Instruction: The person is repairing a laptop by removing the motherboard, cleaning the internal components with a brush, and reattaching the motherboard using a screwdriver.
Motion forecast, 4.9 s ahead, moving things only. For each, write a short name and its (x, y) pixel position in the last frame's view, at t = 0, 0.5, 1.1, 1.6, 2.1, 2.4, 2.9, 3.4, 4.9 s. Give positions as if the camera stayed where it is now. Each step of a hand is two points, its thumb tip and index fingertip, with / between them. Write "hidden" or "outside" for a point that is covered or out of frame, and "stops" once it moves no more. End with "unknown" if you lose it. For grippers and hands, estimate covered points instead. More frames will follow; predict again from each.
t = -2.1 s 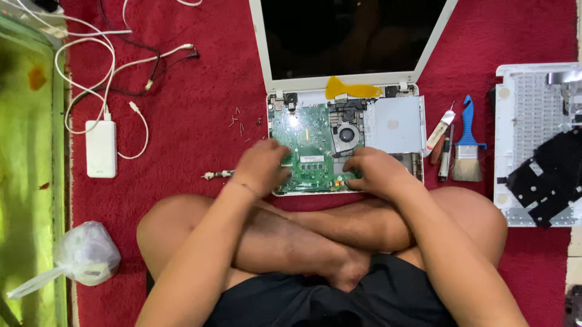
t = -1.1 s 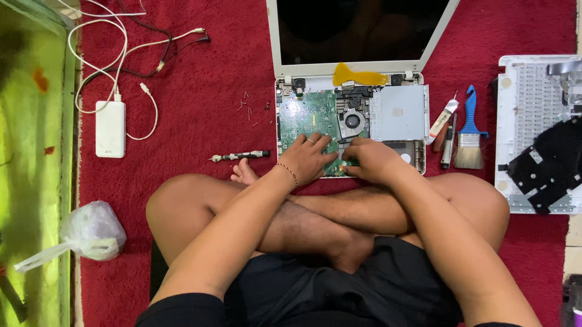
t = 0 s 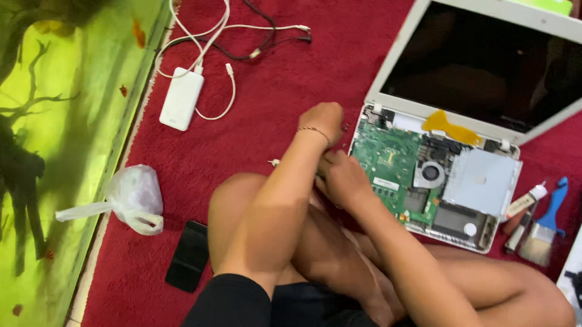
black and silver screwdriver: (320, 173) (377, 174) (431, 144) (411, 149) (399, 150) (403, 149) (419, 147) (420, 148) (438, 150)
left hand: (339, 129)/(337, 124) (340, 120)/(339, 122) (330, 125)/(332, 127) (322, 123)/(323, 127) (341, 135)/(339, 138) (346, 141)/(342, 141) (341, 147)/(336, 149) (334, 145)/(334, 143) (381, 139)/(379, 137)
right hand: (315, 179)/(320, 171) (385, 190)/(386, 178) (437, 158)/(438, 154) (418, 163)/(419, 156) (404, 162)/(408, 154) (409, 158)/(412, 150) (425, 156)/(431, 149) (424, 157)/(430, 150) (439, 156)/(447, 152)

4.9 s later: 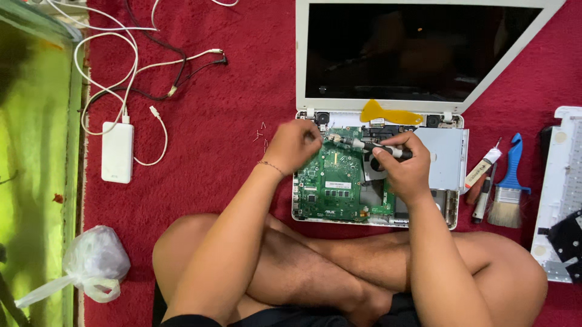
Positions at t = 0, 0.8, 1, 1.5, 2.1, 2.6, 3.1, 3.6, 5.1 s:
black and silver screwdriver: (368, 146) (373, 144) (372, 144) (376, 148) (350, 137) (331, 121) (331, 121) (324, 123) hidden
left hand: (319, 142)/(319, 140) (324, 133)/(328, 124) (323, 134)/(328, 125) (299, 109)/(294, 87) (293, 103)/(301, 81) (293, 105)/(303, 76) (291, 106)/(302, 84) stops
right hand: (377, 148)/(385, 142) (385, 146)/(395, 143) (385, 146)/(395, 142) (386, 149)/(396, 148) (358, 142)/(366, 136) (331, 126)/(339, 118) (331, 126)/(339, 119) (321, 133)/(331, 113) (307, 120)/(322, 111)

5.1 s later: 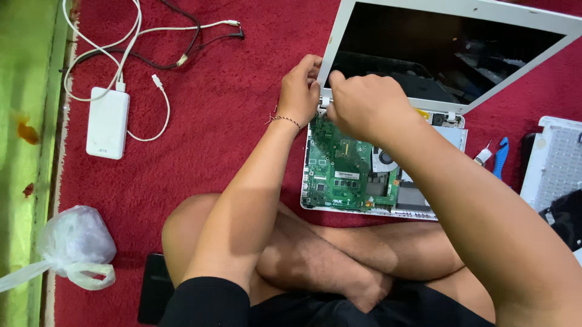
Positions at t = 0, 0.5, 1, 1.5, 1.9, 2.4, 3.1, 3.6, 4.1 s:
black and silver screwdriver: hidden hidden hidden hidden hidden hidden (355, 114) (389, 145) (388, 144)
left hand: (310, 87)/(324, 67) (310, 87)/(325, 67) (309, 88)/(323, 67) (310, 86)/(324, 67) (311, 86)/(326, 65) (310, 88)/(326, 67) (312, 92)/(322, 61) (294, 150)/(296, 144) (306, 139)/(304, 138)
right hand: (333, 104)/(347, 96) (327, 97)/(351, 99) (325, 97)/(347, 98) (326, 99)/(349, 97) (330, 98)/(351, 95) (337, 109)/(332, 102) (354, 120)/(360, 110) (390, 146)/(399, 144) (394, 147)/(399, 145)

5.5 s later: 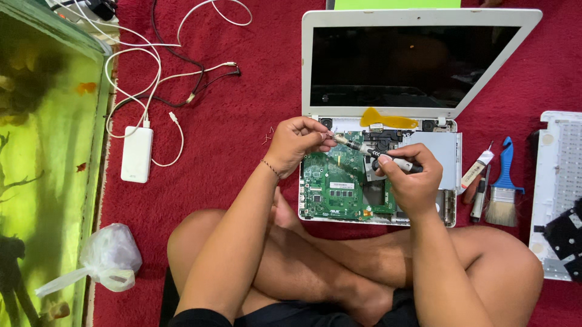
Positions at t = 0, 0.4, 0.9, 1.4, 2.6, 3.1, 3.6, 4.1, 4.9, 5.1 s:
black and silver screwdriver: (375, 154) (375, 155) (374, 137) (344, 116) hidden hidden (315, 118) (313, 119) (330, 141) (293, 171)
left hand: (327, 135)/(327, 129) (327, 140)/(329, 132) (301, 106)/(296, 90) (300, 100)/(306, 71) (302, 117)/(306, 106) (316, 119)/(320, 100) (331, 125)/(329, 82) (318, 124)/(313, 63) (293, 105)/(294, 65) (298, 109)/(301, 69)
right hand: (381, 156)/(391, 153) (380, 158)/(390, 154) (369, 137)/(377, 129) (334, 122)/(342, 114) (317, 114)/(339, 113) (309, 110)/(324, 101) (317, 106)/(332, 98) (318, 108)/(331, 101) (323, 145)/(326, 135) (295, 185)/(300, 189)

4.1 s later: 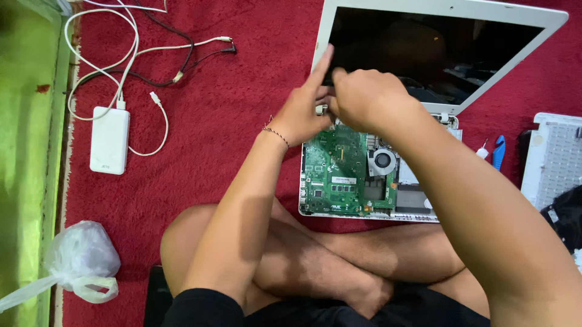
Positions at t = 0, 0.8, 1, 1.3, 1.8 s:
black and silver screwdriver: (322, 110) (339, 135) (296, 166) (295, 185) (294, 186)
left hand: (330, 117)/(331, 48) (302, 94)/(307, 48) (306, 98)/(313, 53) (316, 120)/(323, 117) (324, 126)/(324, 125)
right hand: (332, 100)/(345, 92) (335, 140)/(337, 129) (301, 182)/(306, 187) (291, 218)/(292, 194) (335, 131)/(332, 126)

